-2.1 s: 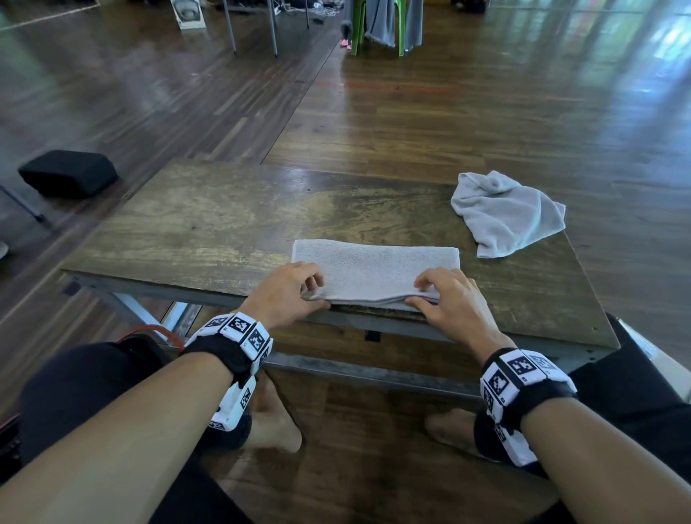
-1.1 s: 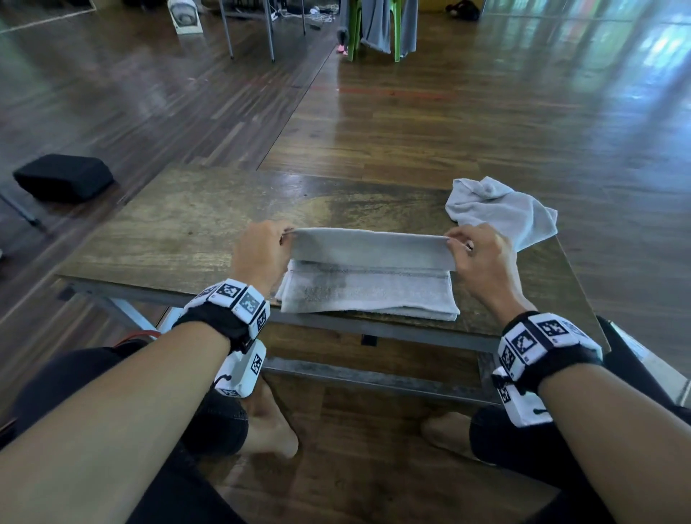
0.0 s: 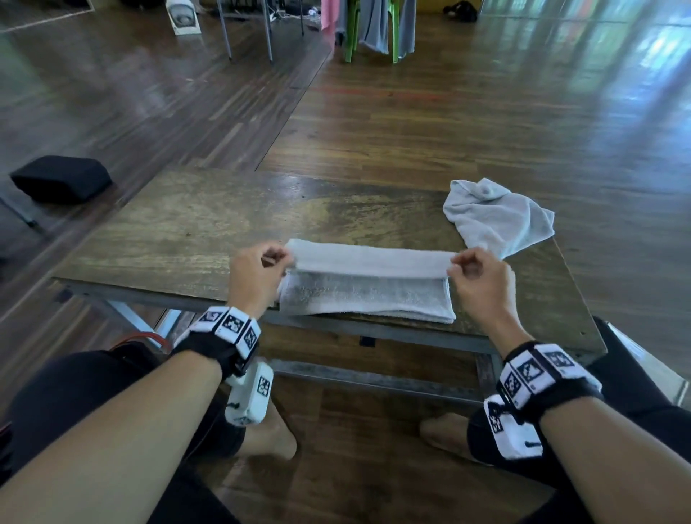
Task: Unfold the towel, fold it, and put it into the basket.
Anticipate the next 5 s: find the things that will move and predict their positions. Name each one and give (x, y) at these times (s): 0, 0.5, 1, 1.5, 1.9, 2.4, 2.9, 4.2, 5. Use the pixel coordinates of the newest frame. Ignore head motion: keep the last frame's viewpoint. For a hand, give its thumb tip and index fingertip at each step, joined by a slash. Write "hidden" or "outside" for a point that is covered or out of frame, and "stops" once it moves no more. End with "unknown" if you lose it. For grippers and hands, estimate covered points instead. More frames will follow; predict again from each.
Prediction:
light grey towel with checkered stripe: (368, 280) (367, 282) (366, 283) (366, 284) (366, 284) (368, 284) (368, 283) (379, 134) (364, 270)
left hand: (293, 257)/(293, 256) (290, 294)/(288, 295) (289, 299)/(289, 299) (288, 318)/(289, 308) (291, 321)/(290, 309) (288, 311)/(290, 305) (286, 304)/(286, 301) (271, 81)/(275, 82) (279, 253)/(281, 256)
right hand: (453, 267)/(453, 263) (448, 300)/(447, 294) (447, 305)/(442, 304) (434, 318)/(442, 311) (437, 316)/(441, 309) (437, 322)/(441, 310) (437, 315)/(445, 312) (499, 90)/(498, 92) (450, 260)/(454, 263)

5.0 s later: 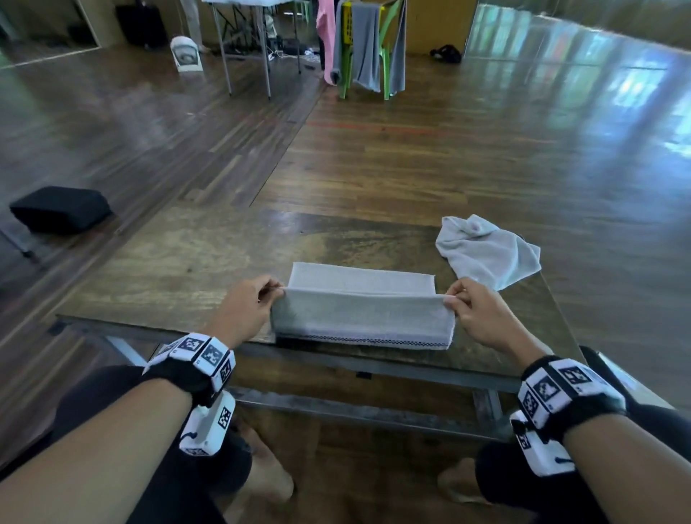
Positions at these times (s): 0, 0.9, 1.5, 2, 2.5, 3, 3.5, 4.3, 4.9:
light grey towel with checkered stripe: (363, 308) (365, 300) (370, 241) (367, 301) (366, 301) (365, 300) (366, 300) (364, 302) (364, 315)
left hand: (281, 291)/(282, 294) (301, 267)/(302, 271) (295, 235)/(292, 228) (297, 313)/(287, 326) (286, 315)/(280, 324) (347, 288)/(354, 274) (356, 296)/(349, 272) (350, 306)/(321, 280) (307, 362)/(329, 334)
right hand: (445, 297)/(448, 301) (424, 276)/(423, 277) (449, 238)/(450, 240) (444, 320)/(450, 331) (449, 325)/(455, 337) (378, 296)/(382, 271) (367, 299)/(374, 276) (392, 305)/(415, 289) (400, 338)/(395, 302)

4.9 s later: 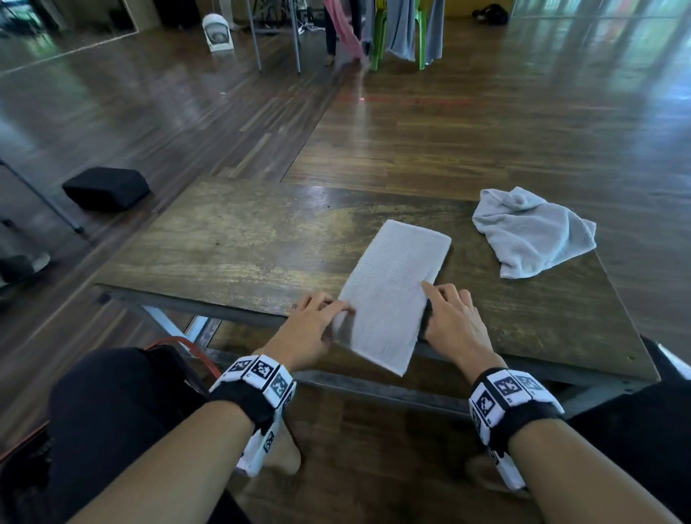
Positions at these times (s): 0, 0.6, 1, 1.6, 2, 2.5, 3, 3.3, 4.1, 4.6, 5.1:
light grey towel with checkered stripe: (391, 292) (393, 291) (387, 289) (378, 282) (382, 281) (381, 281) (380, 281) (381, 279) (376, 278) (373, 292) (371, 300)
left hand: (331, 337)/(354, 310) (359, 315)/(360, 304) (367, 292)/(361, 294) (362, 271)/(358, 268) (359, 264)/(348, 278) (353, 266)/(345, 278) (348, 262)/(342, 273) (347, 254)/(338, 253) (369, 273)/(326, 248) (359, 294)/(329, 289) (354, 292)/(345, 280)
right hand: (430, 316)/(426, 279) (431, 338)/(419, 298) (417, 311)/(414, 308) (409, 282)/(413, 295) (413, 275)/(420, 295) (414, 271)/(418, 291) (415, 271)/(419, 289) (405, 266)/(419, 255) (383, 279)/(401, 264) (383, 299)/(411, 288) (395, 304)/(409, 296)

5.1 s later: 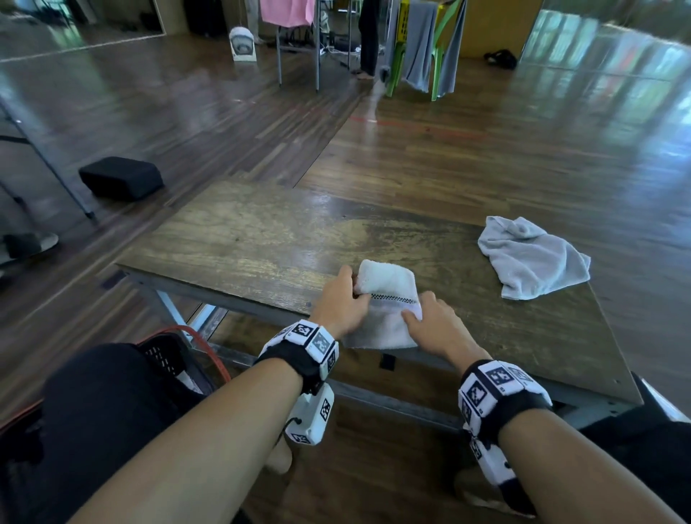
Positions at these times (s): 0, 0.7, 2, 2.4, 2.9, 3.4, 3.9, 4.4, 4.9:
light grey towel with checkered stripe: (384, 304) (337, 288) (149, 397) (151, 398) (148, 386) hidden hidden hidden hidden
light grey towel with checkered stripe: (531, 257) (531, 257) (531, 257) (531, 257) (531, 257) (531, 257) (531, 257) (529, 257) (469, 260)
left hand: (369, 295)/(361, 284) (316, 272)/(309, 263) (121, 407)/(126, 406) (127, 411)/(130, 412) (150, 346)/(157, 348) (279, 282)/(286, 289) (437, 286)/(439, 295) (485, 300)/(484, 290) (462, 236)/(452, 258)
right hand: (405, 311)/(418, 305) (357, 294)/(359, 288) (171, 389)/(167, 380) (159, 390)/(165, 375) (161, 341)/(161, 339) (303, 272)/(307, 266) (467, 287)/(475, 285) (499, 292)/(494, 299) (464, 275)/(482, 260)

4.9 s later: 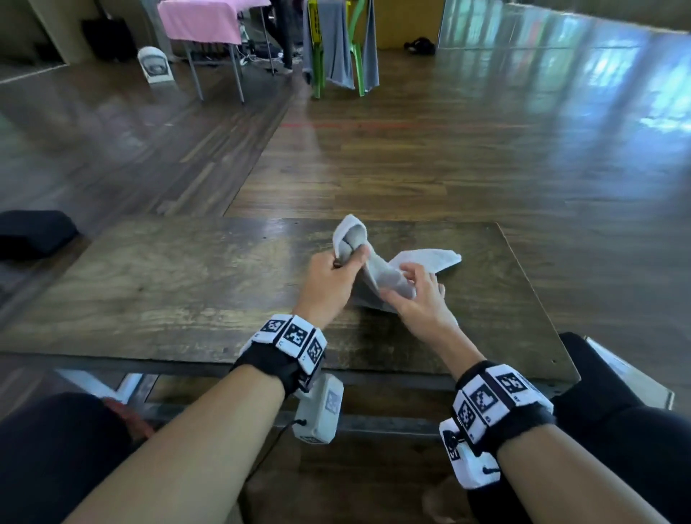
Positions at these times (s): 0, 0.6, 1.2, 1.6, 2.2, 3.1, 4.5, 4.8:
light grey towel with checkered stripe: (387, 268) (331, 270) (342, 291) (350, 304) (351, 300) (357, 279) (374, 201) (363, 148)
left hand: (366, 248)/(359, 274) (253, 220)/(240, 264) (302, 238)/(318, 261) (319, 295)/(320, 258) (320, 286)/(325, 305) (293, 267)/(271, 277) (344, 191)/(331, 199) (289, 116)/(293, 120)
right hand: (379, 288)/(399, 266) (420, 235)/(407, 248) (321, 283)/(317, 299) (325, 304)/(308, 282) (366, 283)/(369, 275) (434, 225)/(425, 224) (395, 186)/(398, 200) (427, 109)/(425, 124)

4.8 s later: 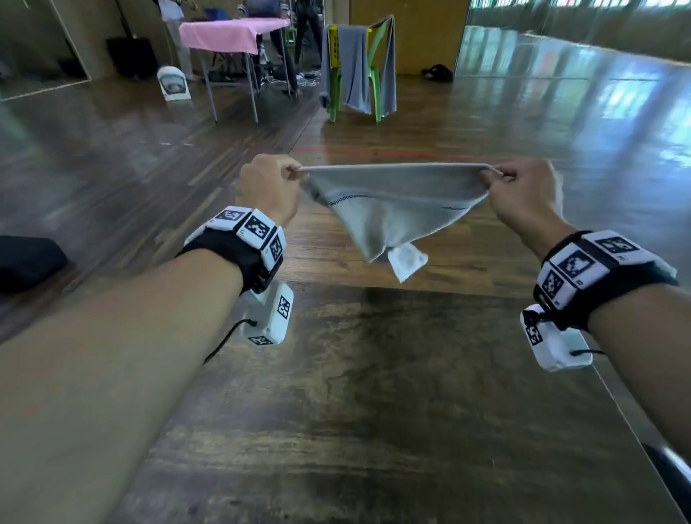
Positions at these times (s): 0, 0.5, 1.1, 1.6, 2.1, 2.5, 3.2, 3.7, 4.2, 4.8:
light grey towel with checkered stripe: (394, 211) (371, 231) (375, 370) (368, 500) (369, 465) (373, 389) (373, 395) (376, 454) (378, 480) (380, 476)
left hand: (301, 173)/(306, 176) (286, 171)/(286, 178) (254, 351)/(259, 363) outside (265, 371)/(266, 386) (297, 288)/(294, 297) (297, 330)/(297, 330) (278, 440)/(281, 434) (276, 507)/(267, 511) (283, 428)/(279, 419)
right hand: (485, 170)/(481, 188) (472, 180)/(463, 184) (510, 385)/(504, 398) outside (491, 388)/(495, 415) (453, 294)/(458, 309) (449, 331)/(451, 335) (499, 421)/(492, 423) (493, 493)/(492, 492) (505, 401)/(488, 403)

